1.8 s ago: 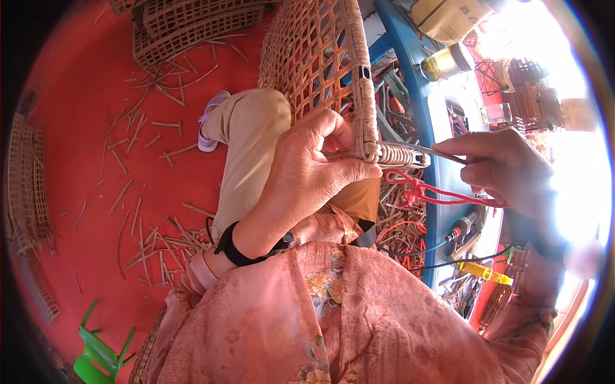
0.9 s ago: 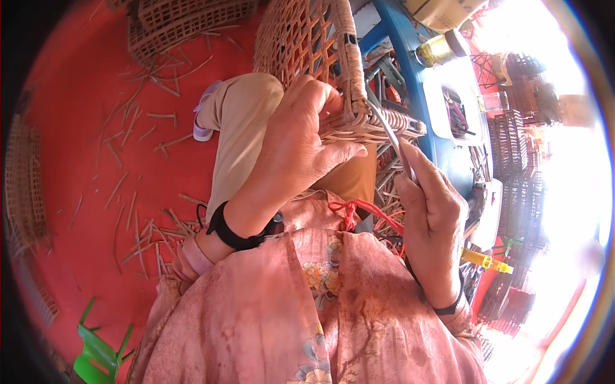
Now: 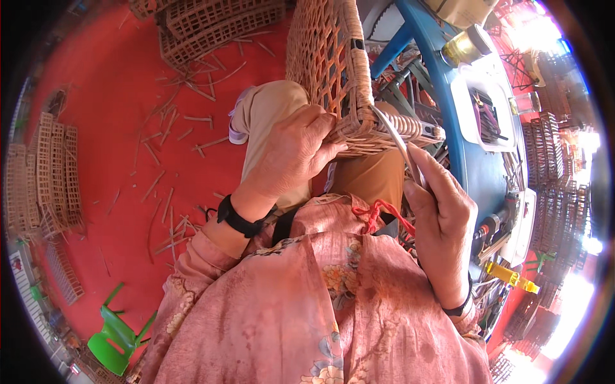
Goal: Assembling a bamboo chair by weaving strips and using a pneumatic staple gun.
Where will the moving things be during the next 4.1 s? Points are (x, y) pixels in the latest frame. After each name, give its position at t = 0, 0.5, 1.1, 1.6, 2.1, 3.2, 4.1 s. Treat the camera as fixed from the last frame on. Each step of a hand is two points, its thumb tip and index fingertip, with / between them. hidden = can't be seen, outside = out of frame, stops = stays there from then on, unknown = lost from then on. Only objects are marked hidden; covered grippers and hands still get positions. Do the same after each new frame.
woven bamboo chair frame: (332, 65) (334, 52) (367, 47) (370, 53) (363, 44) (413, 65) (404, 66)
knife with red cord: (402, 146) (400, 147) (481, 192) (488, 176) stops
gray pneumatic staple gun: (491, 226) (491, 226) (491, 226) (506, 215) (501, 212) (559, 250) (486, 192)
left hand: (340, 147)/(330, 123) (364, 146)/(346, 121) (352, 127)/(338, 127) (353, 129)/(336, 132) (326, 113)/(316, 99) (380, 137)/(347, 93) (362, 135)/(345, 101)
right hand: (415, 185)/(416, 151) (415, 189)/(417, 154) (472, 200)/(485, 188) (499, 215)/(514, 224) (489, 205)/(499, 213) (530, 270)/(545, 241) (455, 239)/(474, 194)

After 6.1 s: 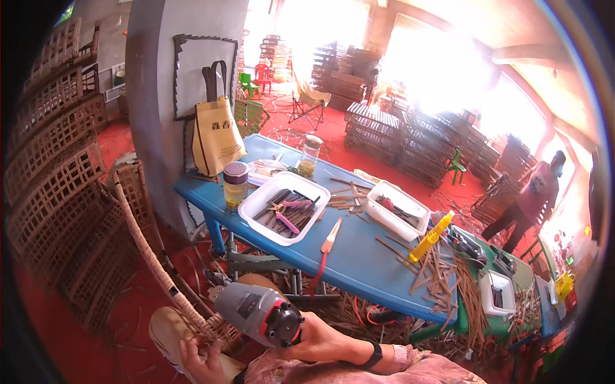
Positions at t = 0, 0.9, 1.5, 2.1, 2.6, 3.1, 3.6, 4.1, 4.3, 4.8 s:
woven bamboo chair frame: (161, 264) (167, 261) (174, 262) (171, 259) (166, 257) (169, 285) (171, 290) (171, 292) (171, 294) (172, 297)
gray pneumatic staple gun: (259, 315) (236, 324) (235, 329) (237, 329) (256, 331) (274, 287) (252, 295) (237, 287) (232, 289) (214, 289)
left hand: (216, 342)/(199, 338) (210, 338)/(199, 333) (226, 340)/(210, 329) (240, 327)/(228, 314) (208, 349)/(194, 336) (231, 327)/(213, 320) (236, 332)/(217, 324) (236, 336)/(216, 323) (236, 335)/(216, 324) (236, 337)/(220, 333)
right hand: (274, 355)/(265, 327) (266, 361)/(242, 308) (269, 359)/(243, 305) (270, 363)/(244, 316) (280, 366)/(256, 316) (290, 327)/(296, 315) (282, 341)/(280, 314) (263, 331)/(268, 300) (252, 329)/(263, 299) (217, 317)/(244, 291)

